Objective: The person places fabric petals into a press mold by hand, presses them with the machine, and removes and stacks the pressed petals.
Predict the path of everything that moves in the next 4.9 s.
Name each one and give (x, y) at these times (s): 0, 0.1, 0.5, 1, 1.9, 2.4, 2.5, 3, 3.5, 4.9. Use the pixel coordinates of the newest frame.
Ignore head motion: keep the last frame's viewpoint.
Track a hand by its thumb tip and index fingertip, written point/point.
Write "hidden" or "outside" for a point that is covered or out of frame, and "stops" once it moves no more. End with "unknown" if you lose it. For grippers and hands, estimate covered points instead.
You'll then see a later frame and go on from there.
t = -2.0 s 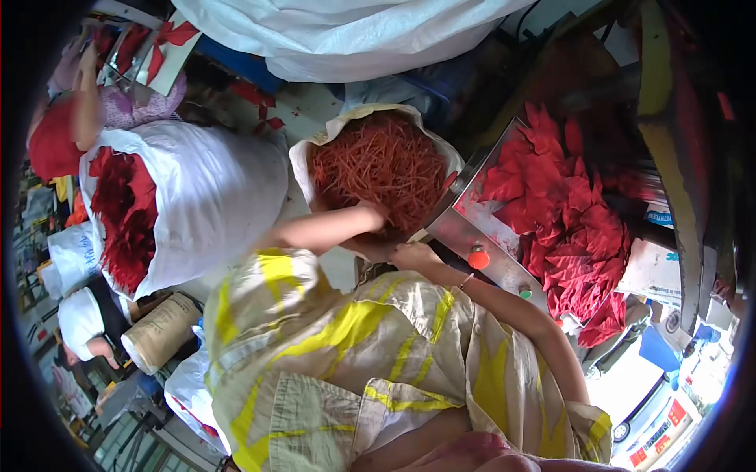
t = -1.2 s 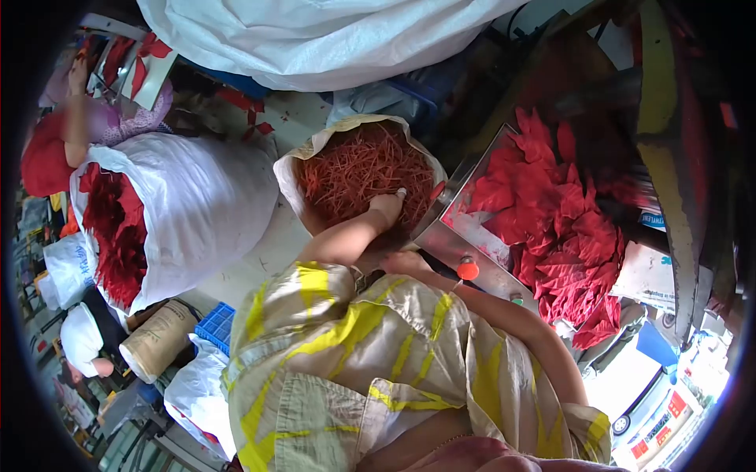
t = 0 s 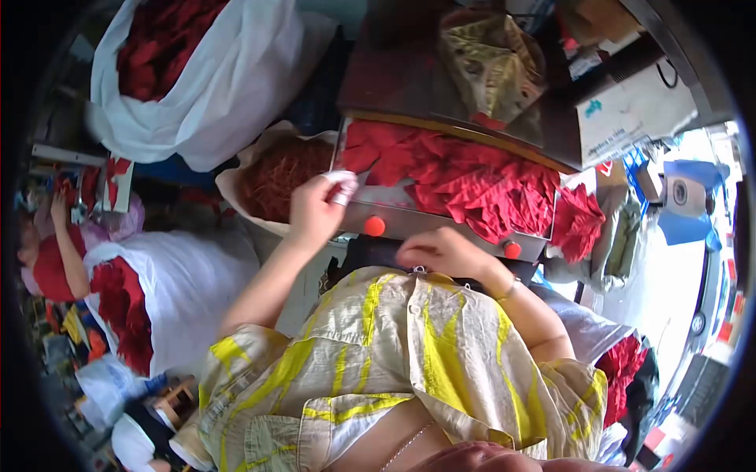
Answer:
small stack of red petals: hidden hidden hidden hidden hidden (478, 159) (473, 149) (493, 63) (467, 133) (441, 193)
left hand: (352, 185)/(350, 176) (411, 197)/(415, 186) (471, 178)/(470, 156) (494, 182)/(481, 156) (489, 159)/(488, 152) (490, 162)/(490, 153) (491, 154)/(487, 143) (501, 80)/(494, 42) (479, 132)/(484, 126) (461, 200)/(449, 194)
right hand: (408, 259)/(402, 256) (461, 227)/(456, 226) (486, 167)/(491, 165) (501, 164)/(504, 159) (527, 164)/(528, 155) (504, 170)/(504, 167) (512, 177)/(519, 168) (552, 176)/(549, 164) (525, 9)/(533, 8) (463, 177)/(474, 173)

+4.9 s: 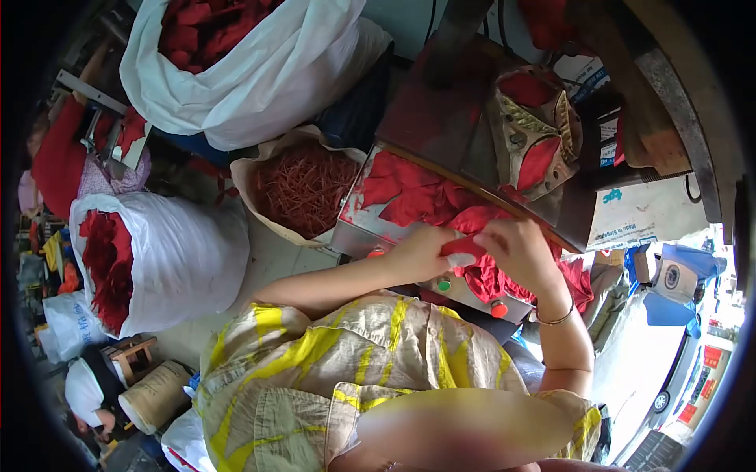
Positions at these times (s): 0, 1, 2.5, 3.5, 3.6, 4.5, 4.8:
small stack of red petals: (451, 250) (405, 191) (494, 251) (499, 213) (504, 215) (587, 142) (506, 76)
red fabric petal: (464, 248) (523, 106) stops
left hand: (468, 263)/(458, 252) (421, 205)/(414, 183) (517, 276)/(514, 253) (515, 219)/(514, 210) (522, 223)/(519, 213) (610, 173)/(607, 152) (529, 88)/(515, 73)
right hand: (477, 245)/(488, 243) (540, 122)/(541, 114) (518, 254)/(525, 253) (573, 165)/(585, 154) (543, 215)/(552, 208) (583, 150)/(582, 135) (605, 123)/(601, 112)

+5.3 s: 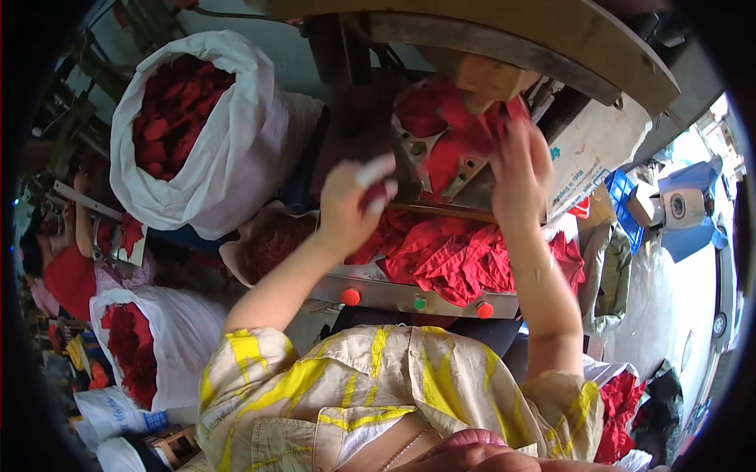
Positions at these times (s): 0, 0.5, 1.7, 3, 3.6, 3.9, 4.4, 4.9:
small stack of red petals: (376, 195) (379, 280) (427, 260) hidden hidden hidden hidden hidden
bunch of pressed red petals: hidden hidden (496, 226) (555, 261) (554, 273) stops
small stack of red petals: hidden hidden hidden hidden hidden (441, 256) (426, 262) (406, 274)
left hand: (387, 193)/(389, 166) (384, 283)/(390, 264) (446, 259)/(449, 255) (268, 249)/(262, 237) (320, 240)/(323, 233) (455, 273)/(456, 247) (442, 273)/(442, 251) (417, 284)/(416, 269)
right hand: (517, 131)/(509, 123) (487, 284)/(490, 282) (438, 289)/(432, 298) (567, 254)/(582, 249) (507, 227)/(515, 228) (460, 254)/(468, 256) (455, 262)/(460, 262) (489, 254)/(485, 241)

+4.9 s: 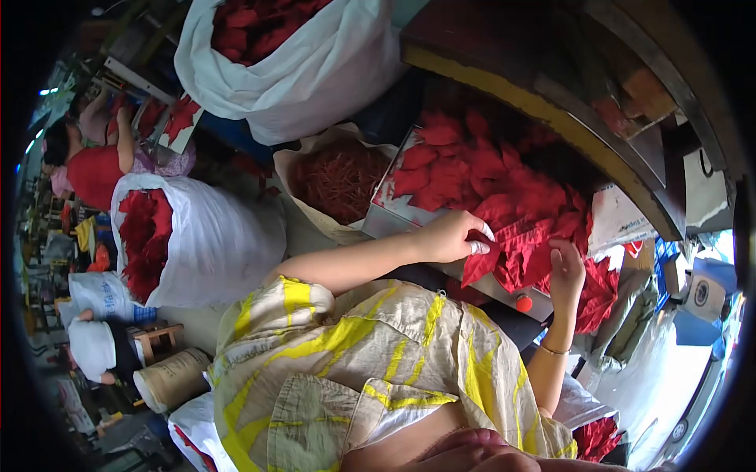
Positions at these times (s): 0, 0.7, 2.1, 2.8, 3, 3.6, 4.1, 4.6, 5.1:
small stack of red petals: (478, 240) (559, 147) (503, 152) (498, 161) (503, 165) (498, 175) (526, 199) (522, 195) (527, 198)
red fabric petal: hidden hidden hidden hidden (517, 151) (535, 90) stops
red fabric petal: hidden hidden hidden hidden hidden hidden (580, 155) (584, 114) (594, 107)
left hand: (487, 253)/(489, 238) (568, 158)/(570, 145) (519, 155)/(522, 157) (514, 166)/(518, 166) (516, 172)/(521, 168) (511, 177)/(516, 175) (534, 212)/(546, 205) (536, 204)/(541, 197) (540, 211)/(545, 198)
right hand: (557, 251)/(558, 237) (572, 241)/(574, 234) (549, 93)/(557, 95) (542, 90)/(555, 80) (528, 131)/(544, 140) (545, 107)/(545, 100) (604, 148)/(607, 146) (586, 110)/(593, 91) (612, 167)/(610, 166)

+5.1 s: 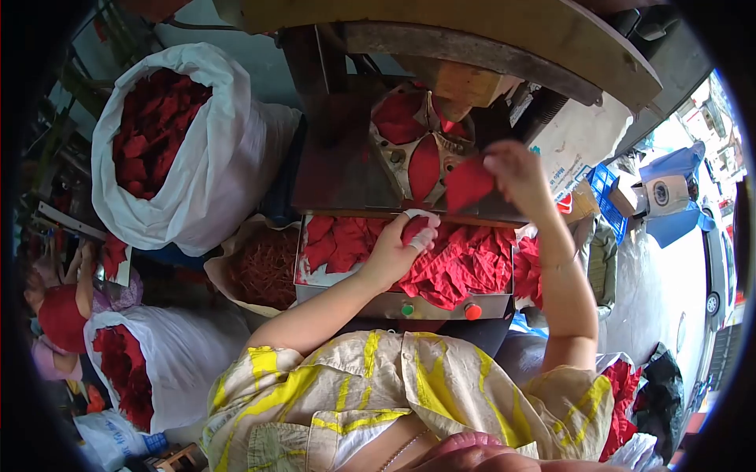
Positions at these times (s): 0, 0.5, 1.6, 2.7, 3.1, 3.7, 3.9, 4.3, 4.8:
small stack of red petals: (416, 229) (395, 168) (383, 112) hidden hidden hidden hidden hidden hidden
red fabric petal: (469, 183) (461, 139) (452, 122) hidden hidden hidden hidden hidden hidden
left hand: (432, 235)/(434, 220) (423, 168)/(431, 155) (376, 132)/(371, 119) (364, 285)/(365, 264) (361, 283)/(361, 271) (402, 280)/(406, 271) (370, 252)/(377, 253) (398, 306)/(392, 296) (271, 267)/(271, 257)
right hand: (486, 160)/(485, 158) (458, 139)/(452, 133) (455, 107)/(458, 93) (440, 215)/(436, 202) (443, 226)/(436, 215) (406, 282)/(393, 281) (404, 290)/(390, 291) (411, 271)/(405, 266) (459, 293)/(451, 304)

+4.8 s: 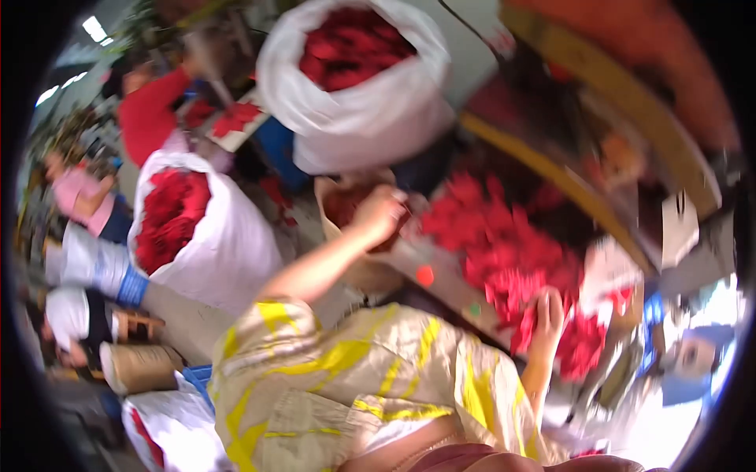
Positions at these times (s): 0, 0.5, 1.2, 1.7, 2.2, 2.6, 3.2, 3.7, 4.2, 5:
bunch of pressed red petals: (528, 295) (635, 355) (588, 325) (588, 328) (588, 328) hidden hidden hidden hidden hidden
small stack of red petals: hidden hidden hidden hidden hidden (535, 268) (551, 210) (551, 177) (525, 226) (521, 227)
red fabric petal: hidden hidden hidden hidden hidden hidden (560, 283) (572, 254) (600, 199) hidden
left hand: (399, 207)/(403, 200) (406, 217)/(412, 210) (507, 253)/(508, 235) (526, 259)/(526, 249) (509, 284)/(513, 268) (535, 280)/(539, 270) (560, 215)/(555, 205) (556, 189)/(560, 161) (532, 227)/(537, 225) (528, 229)/(537, 231)
right hand: (547, 294)/(536, 301) (653, 364)/(654, 359) (601, 324)/(612, 324) (552, 256)/(551, 257) (531, 275)/(537, 277) (547, 278)/(553, 275) (574, 290)/(575, 278) (592, 258)/(596, 247) (592, 139)/(598, 136) (566, 147)/(573, 143)

